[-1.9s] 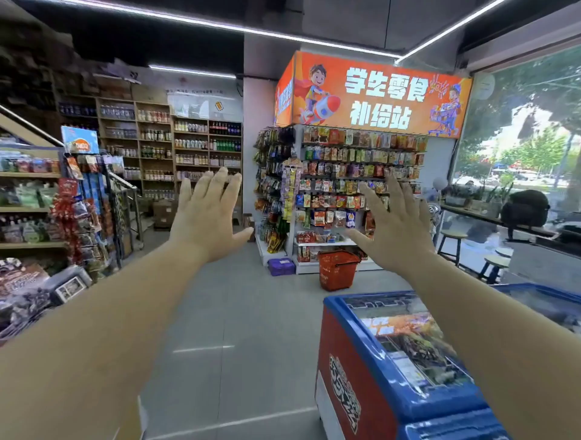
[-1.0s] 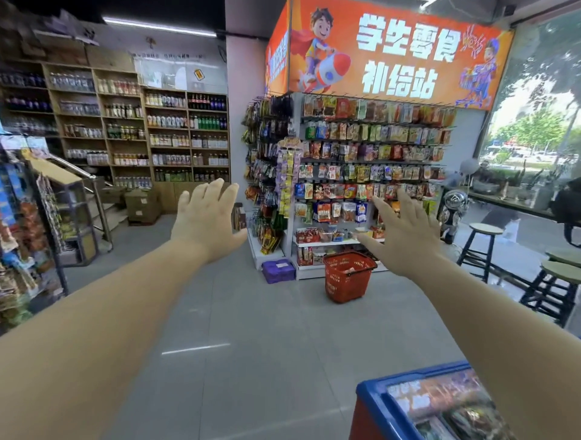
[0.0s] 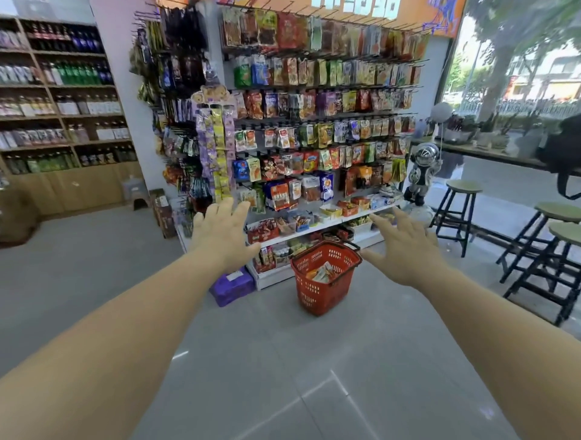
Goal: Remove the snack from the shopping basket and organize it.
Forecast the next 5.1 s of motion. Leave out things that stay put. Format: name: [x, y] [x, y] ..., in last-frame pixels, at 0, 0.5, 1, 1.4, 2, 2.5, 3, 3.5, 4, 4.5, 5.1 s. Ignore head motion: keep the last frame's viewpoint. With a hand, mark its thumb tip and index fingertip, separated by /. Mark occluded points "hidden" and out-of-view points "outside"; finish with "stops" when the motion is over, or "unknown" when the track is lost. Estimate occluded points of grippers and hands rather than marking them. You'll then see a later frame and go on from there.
left hand: [262, 240]/[244, 199] [292, 206]/[281, 188] [309, 206]/[302, 199] [317, 212]/[306, 208] [315, 226]/[305, 227] [325, 245]/[316, 253] [328, 277]/[318, 281] [327, 289]/[325, 292] [328, 276]/[320, 280] [340, 270]/[335, 283] [315, 274]/[314, 274]
right hand: [357, 247]/[373, 211] [342, 204]/[349, 188] [344, 205]/[350, 197] [345, 208]/[348, 205] [337, 218]/[337, 216] [338, 239]/[335, 239] [331, 271]/[321, 270] [328, 277]/[321, 280] [331, 267]/[327, 267] [333, 264]/[330, 266] [325, 268]/[324, 272]

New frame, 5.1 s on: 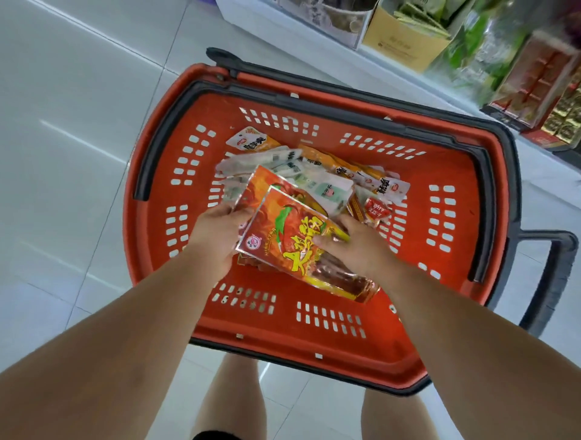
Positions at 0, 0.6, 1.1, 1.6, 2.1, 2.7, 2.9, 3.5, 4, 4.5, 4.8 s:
bunch of red-orange snack packets: [298, 240] [287, 199] [295, 197] [273, 209] [258, 202] [260, 207] [261, 204] [332, 185] hidden hidden hidden
red-orange snack packet with yellow lettering: hidden hidden hidden hidden hidden [324, 251] [316, 253] outside hidden hidden hidden
white and mint snack pouch: hidden hidden hidden hidden hidden [314, 216] [346, 226] [498, 327] hidden hidden hidden
white and mint snack pouch: hidden hidden hidden hidden hidden [317, 181] [339, 187] [391, 275] hidden hidden hidden
left hand: [252, 212]/[256, 207] [252, 181]/[258, 181] [267, 184]/[270, 182] [268, 190]/[264, 187] [249, 182]/[249, 187] [252, 188]/[251, 197] [250, 194]/[249, 201] [329, 182]/[334, 182] unknown
right hand: [311, 235]/[325, 218] [309, 190]/[314, 191] [296, 181]/[311, 161] [282, 169]/[282, 177] [317, 178]/[350, 197] [332, 189]/[338, 184] [363, 196]/[368, 192] [470, 243]/[464, 216] unknown

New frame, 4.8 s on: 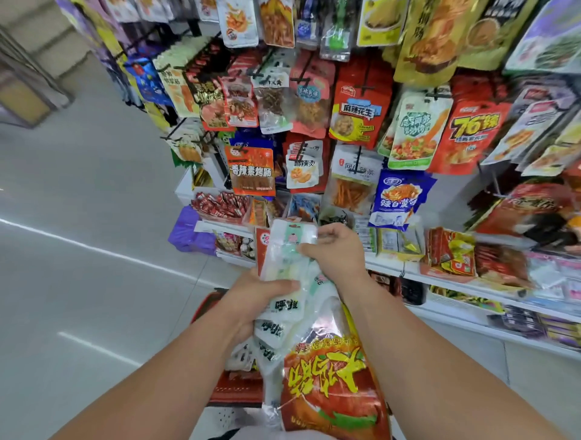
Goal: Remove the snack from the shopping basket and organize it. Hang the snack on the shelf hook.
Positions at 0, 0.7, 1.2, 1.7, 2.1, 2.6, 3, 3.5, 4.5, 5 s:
bunch of red-orange snack packets: [263, 249] [277, 247] [253, 216] [278, 201] [371, 217] outside outside outside outside outside
red-orange snack packet with yellow lettering: [331, 367] [344, 398] [298, 340] [310, 349] [420, 382] outside outside outside [554, 148] [553, 142]
white and mint snack pouch: [310, 304] [329, 299] [305, 270] [342, 243] [445, 287] outside outside outside outside outside
white and mint snack pouch: [286, 268] [299, 269] [279, 239] [308, 230] [403, 253] outside outside outside [482, 3] outside
white and mint snack pouch: [274, 327] [282, 335] [264, 295] [285, 302] [377, 319] outside outside outside [485, 116] [486, 108]
left hand: [301, 292]/[297, 277] [309, 299]/[305, 281] [291, 262]/[290, 246] [314, 272]/[317, 245] [415, 286]/[410, 271] outside outside outside [575, 24]/[475, 57] [553, 11]/[486, 33]
right hand: [296, 245]/[315, 235] [322, 295]/[362, 267] [299, 262]/[321, 245] [345, 231]/[343, 222] [456, 282]/[514, 253] outside outside outside [554, 6]/outside outside

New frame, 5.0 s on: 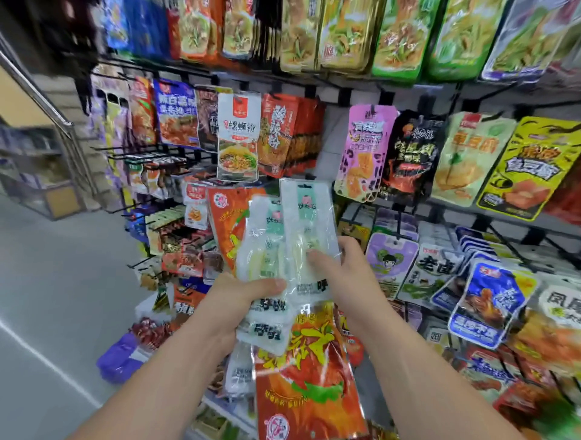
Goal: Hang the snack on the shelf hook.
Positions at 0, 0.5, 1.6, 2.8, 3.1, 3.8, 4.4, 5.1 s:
bunch of red-orange snack packets: [231, 227] [186, 146] [176, 125] [187, 126] [189, 138] [194, 147] [198, 148] [192, 143]
red-orange snack packet with yellow lettering: [304, 363] [239, 264] [217, 231] [229, 231] [228, 242] [227, 257] [238, 259] [238, 252]
white and mint snack pouch: [310, 238] [289, 167] [290, 141] [309, 141] [280, 128] stops
white and mint snack pouch: [265, 256] [223, 177] [206, 153] [216, 155] [219, 167] [245, 175] [268, 186] [299, 182]
white and mint snack pouch: [265, 327] [210, 236] [194, 204] [202, 210] [205, 220] [217, 226] [228, 207] [234, 190]
left hand: [292, 282]/[281, 278] [230, 206]/[235, 209] [214, 182]/[221, 173] [223, 190]/[227, 181] [225, 196]/[232, 189] [234, 192]/[235, 189] [236, 190]/[237, 190] [229, 183]/[232, 179]
right hand: [311, 248]/[320, 241] [295, 177]/[304, 172] [320, 131]/[317, 148] [325, 148]/[319, 164] [288, 152]/[303, 147] [242, 178]/[256, 174] [264, 189]/[277, 179] [299, 174]/[302, 163]

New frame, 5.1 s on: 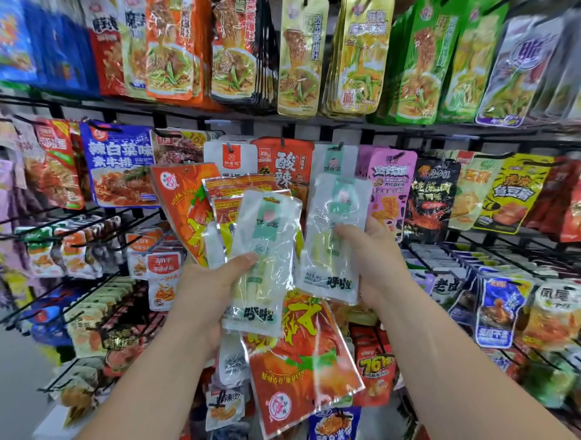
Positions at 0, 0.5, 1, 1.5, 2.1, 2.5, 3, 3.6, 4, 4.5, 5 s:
bunch of red-orange snack packets: [191, 213] [189, 210] [181, 207] [178, 208] [178, 216] [188, 218] [186, 220] [196, 213] [198, 210] [183, 206] [179, 203]
red-orange snack packet with yellow lettering: [295, 345] [292, 330] [283, 328] [282, 331] [288, 344] [286, 357] [283, 358] [278, 356] [271, 327] [259, 311] [258, 304]
white and mint snack pouch: [334, 238] [341, 195] [336, 201] [331, 194] [327, 191] [327, 191] [327, 191] [327, 191] [327, 191] [327, 191] hidden
white and mint snack pouch: [261, 263] [256, 255] [249, 255] [248, 257] [250, 266] [259, 270] [282, 269] [285, 270] [306, 264] [328, 247] [338, 195]
left hand: [257, 257]/[251, 249] [253, 250]/[245, 247] [251, 250]/[233, 238] [243, 257]/[234, 243] [245, 262]/[236, 251] [256, 263]/[234, 250] [257, 247]/[223, 234] [262, 245]/[230, 234] [251, 246]/[230, 239] [236, 241]/[215, 235] [236, 235]/[211, 234]
right hand: [334, 229]/[332, 217] [355, 168]/[345, 183] [347, 177]/[352, 187] [344, 176]/[349, 192] [323, 218]/[337, 213] [248, 268]/[284, 239] [285, 272]/[292, 242] [287, 257]/[290, 250] [303, 254]/[307, 248] [330, 225]/[331, 227] [348, 170]/[369, 189]

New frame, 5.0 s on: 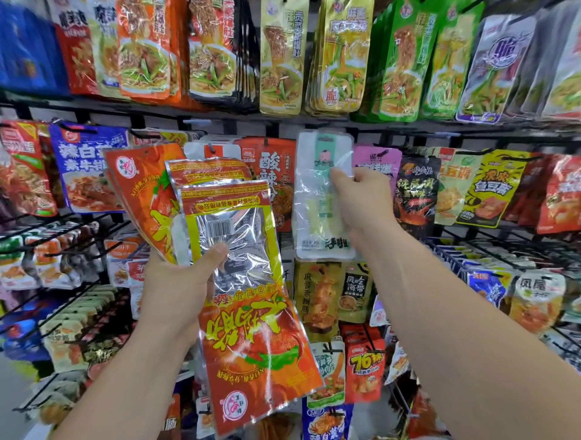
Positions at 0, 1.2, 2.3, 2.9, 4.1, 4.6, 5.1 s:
bunch of red-orange snack packets: [159, 207] [156, 208] [160, 198] [181, 235] outside outside outside
red-orange snack packet with yellow lettering: [245, 308] [245, 307] [248, 301] [263, 355] outside outside outside
white and mint snack pouch: [324, 195] [314, 194] [313, 180] [311, 199] stops
left hand: [220, 239]/[195, 239] [217, 245]/[193, 250] [219, 237]/[205, 246] [244, 283]/[227, 275] outside outside outside
right hand: [333, 169]/[355, 187] [317, 192]/[326, 195] [312, 202]/[303, 161] [245, 308]/[273, 262] outside outside outside

